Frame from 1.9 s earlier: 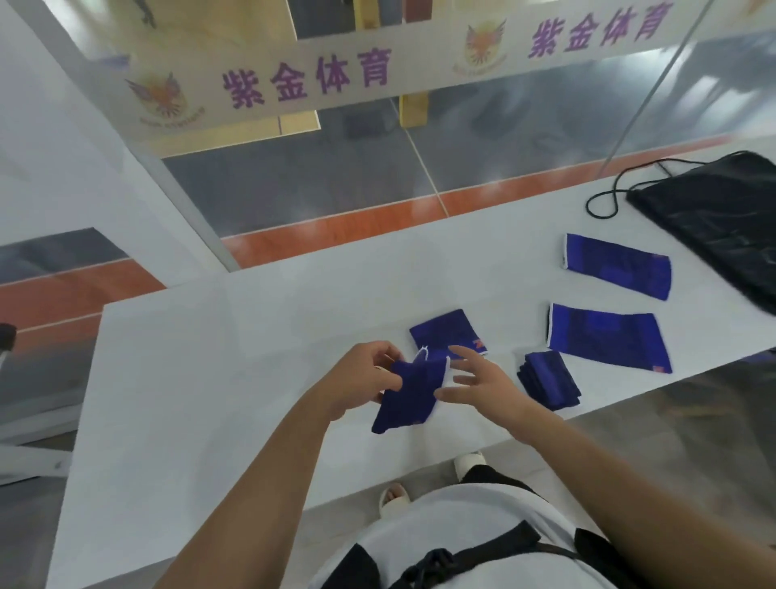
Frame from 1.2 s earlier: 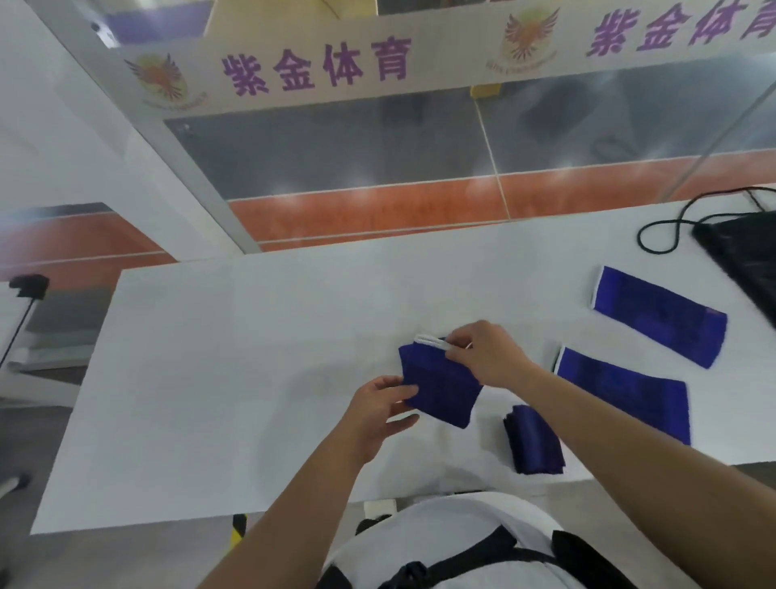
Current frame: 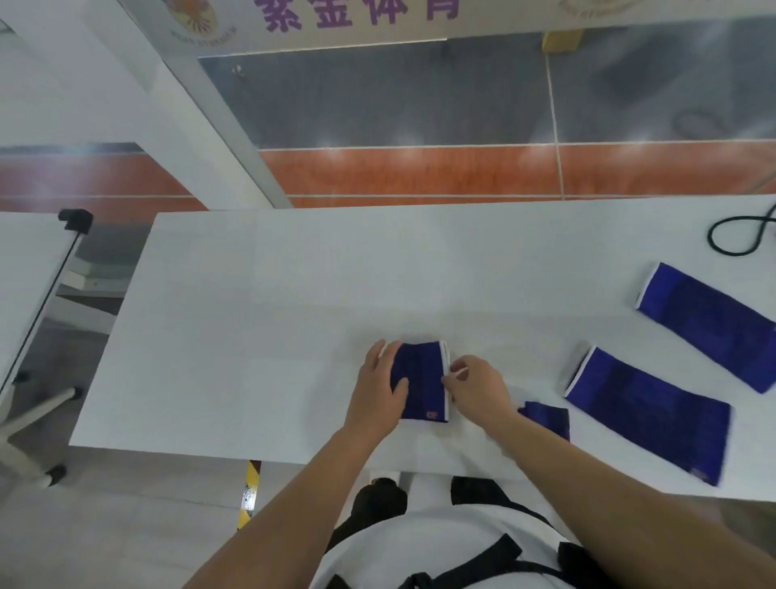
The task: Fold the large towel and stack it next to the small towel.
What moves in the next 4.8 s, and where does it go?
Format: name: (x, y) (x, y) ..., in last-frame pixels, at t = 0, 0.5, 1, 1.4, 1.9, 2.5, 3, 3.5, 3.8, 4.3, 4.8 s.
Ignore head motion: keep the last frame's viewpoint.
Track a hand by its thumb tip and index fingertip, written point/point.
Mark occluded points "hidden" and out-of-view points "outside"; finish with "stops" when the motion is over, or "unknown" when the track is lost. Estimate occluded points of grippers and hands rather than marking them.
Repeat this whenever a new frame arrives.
large blue towel with white edges: (650, 413) (650, 413) (650, 413) (650, 413) (650, 413) (662, 404) (658, 388) (726, 420) (697, 410) (697, 409) (683, 418)
left hand: (405, 375)/(399, 340) (418, 396)/(409, 352) (456, 359)/(463, 313) (638, 420)/(648, 375) (665, 403)/(650, 359) (630, 370)/(606, 331) (643, 370)/(631, 361) (735, 419)/(724, 385) (738, 443)/(722, 384) (746, 422)/(721, 375) (697, 417)/(693, 373)
right hand: (447, 376)/(451, 372) (433, 399)/(438, 355) (520, 393)/(542, 356) (688, 441)/(710, 407) (707, 440)/(718, 405) (709, 464)/(680, 415) (674, 444)/(656, 396) (739, 478)/(736, 422) (750, 484)/(741, 423) (749, 478)/(750, 422) (736, 473)/(720, 426)

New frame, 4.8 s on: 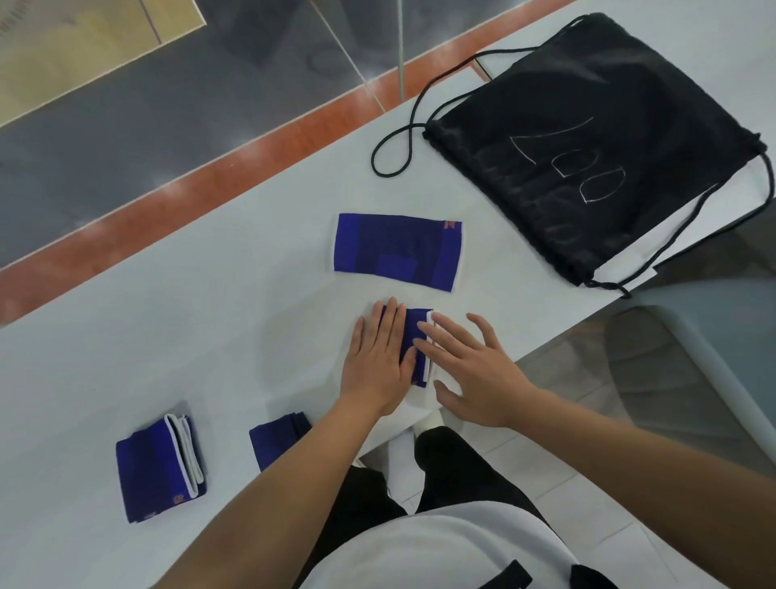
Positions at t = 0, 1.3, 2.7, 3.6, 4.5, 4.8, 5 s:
large blue towel with white edges: (409, 346) (253, 429) (151, 469) stops
large blue towel with white edges: (398, 250) (398, 250) (398, 250) (398, 250) (398, 250) (387, 274) (396, 302)
left hand: (410, 343)/(395, 305) (228, 422)/(229, 399) (106, 468)/(99, 437) (140, 481)/(119, 436) (350, 312)/(340, 274) (384, 296)/(375, 261) (376, 337)/(366, 298)
right hand: (435, 383)/(421, 344) (232, 403)/(205, 375) (162, 455)/(169, 443) (156, 473)/(151, 426) (410, 301)/(419, 262) (412, 338)/(407, 294) (438, 379)/(426, 337)

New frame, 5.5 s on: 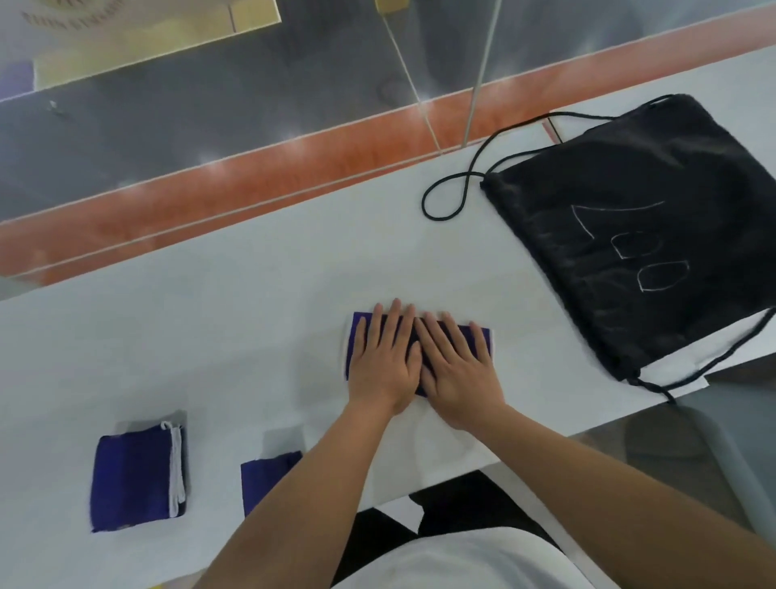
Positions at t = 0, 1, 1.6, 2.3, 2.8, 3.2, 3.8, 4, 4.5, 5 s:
large blue towel with white edges: (420, 350) (410, 353) (439, 359) (452, 362) (457, 365) (450, 366) (368, 454) (236, 474) (87, 528) (81, 526)
left hand: (411, 343)/(404, 306) (361, 351)/(331, 326) (417, 355)/(410, 352) (476, 370)/(477, 363) (457, 359)/(443, 316) (432, 358)/(408, 318) (349, 436)/(345, 420) (224, 500)/(222, 465) (82, 560)/(72, 533) (60, 512)/(57, 490)
right hand: (421, 366)/(423, 328) (435, 395)/(417, 354) (440, 404)/(423, 358) (517, 406)/(500, 360) (501, 402)/(482, 358) (508, 414)/(482, 362) (359, 394)/(355, 396) (250, 407)/(243, 410) (127, 525)/(150, 485) (126, 510)/(147, 469)

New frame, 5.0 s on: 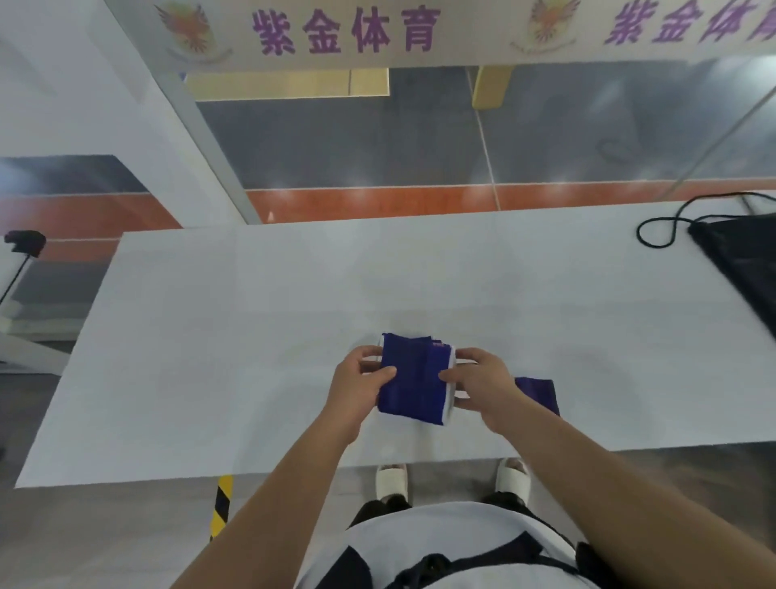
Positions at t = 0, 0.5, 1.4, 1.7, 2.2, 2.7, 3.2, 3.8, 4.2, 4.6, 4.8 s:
large blue towel with white edges: (415, 379) (408, 372) (432, 388) (446, 395) (446, 395) (446, 395) (446, 395) (424, 382) (430, 378) (454, 392) (473, 405)
small folded dark blue towel: (538, 393) (538, 393) (538, 393) (538, 393) (548, 422) (561, 420) (461, 374) (448, 386) (454, 387) (476, 407) (494, 425)
left hand: (391, 367)/(384, 352) (388, 368)/(385, 346) (412, 388)/(405, 366) (442, 360)/(433, 331) (540, 418)/(524, 386) (554, 416)/(548, 389) (453, 377)/(447, 350) (431, 370)/(416, 341) (454, 385)/(430, 350) (475, 403)/(464, 362) (496, 420)/(488, 377)
right hand: (440, 380)/(445, 359) (436, 368)/(444, 354) (468, 387)/(467, 380) (516, 355)/(524, 336) (552, 429)/(563, 420) (566, 421)/(575, 415) (468, 379)/(471, 362) (460, 391)/(469, 382) (465, 390)/(485, 383) (484, 409)/(511, 413) (500, 426)/(531, 434)

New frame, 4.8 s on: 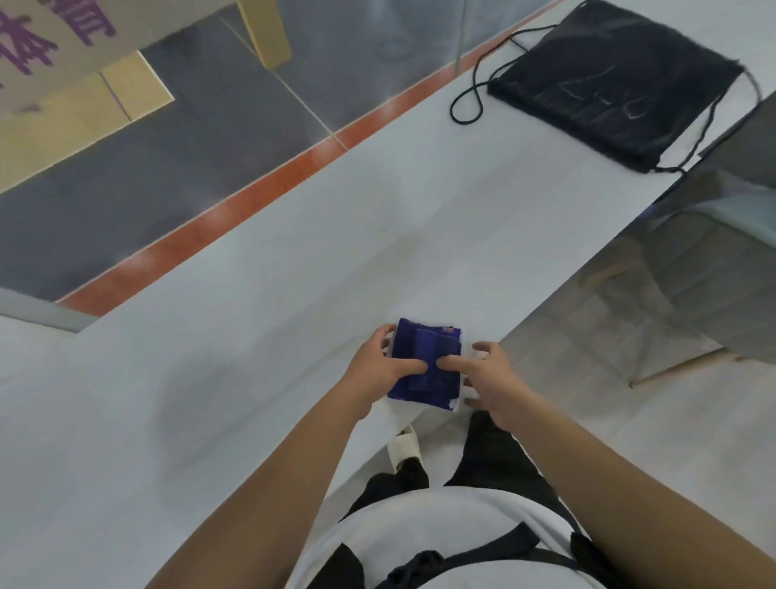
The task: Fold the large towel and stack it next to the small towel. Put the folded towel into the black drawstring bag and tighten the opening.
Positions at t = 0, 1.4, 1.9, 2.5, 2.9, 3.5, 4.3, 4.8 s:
large blue towel with white edges: (406, 357) (696, 205) (751, 138) (745, 118) outside outside outside (677, 98)
small folded dark blue towel: (430, 362) (772, 182) outside outside outside outside outside (729, 68)
black drawstring bag: (616, 85) (616, 85) (616, 85) (592, 96) (633, 113) (730, 74) (646, 92) (639, 73)
left hand: (428, 359)/(403, 324) (625, 186)/(612, 181) (569, 127)/(566, 98) (608, 142)/(589, 122) (700, 158)/(697, 132) outside (664, 77)/(672, 53) (652, 50)/(670, 16)
right hand: (435, 360)/(465, 345) (744, 205)/(743, 186) outside outside outside outside outside (708, 84)/(701, 108)

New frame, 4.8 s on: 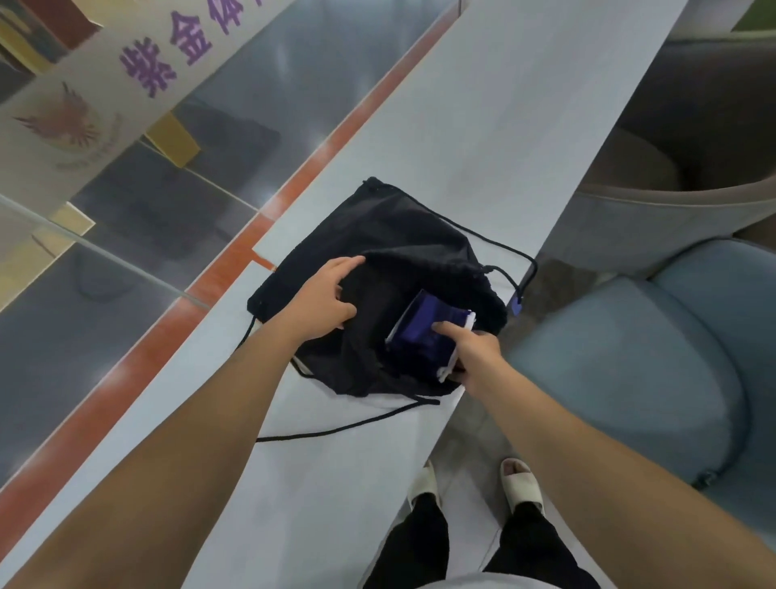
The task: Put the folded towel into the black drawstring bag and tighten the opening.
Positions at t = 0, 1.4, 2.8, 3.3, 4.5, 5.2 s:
black drawstring bag: (378, 289) (382, 289) (266, 338) (342, 405) (354, 404) (350, 410)
left hand: (352, 307)/(362, 258) (373, 440)/(377, 402) outside (150, 497)/(101, 460) outside (178, 457)/(188, 455)
right hand: (429, 327)/(445, 333) (525, 327)/(501, 313) (320, 18)/(276, 22) (404, 281)/(388, 215) (475, 233)/(476, 248) (350, 298)/(358, 298)

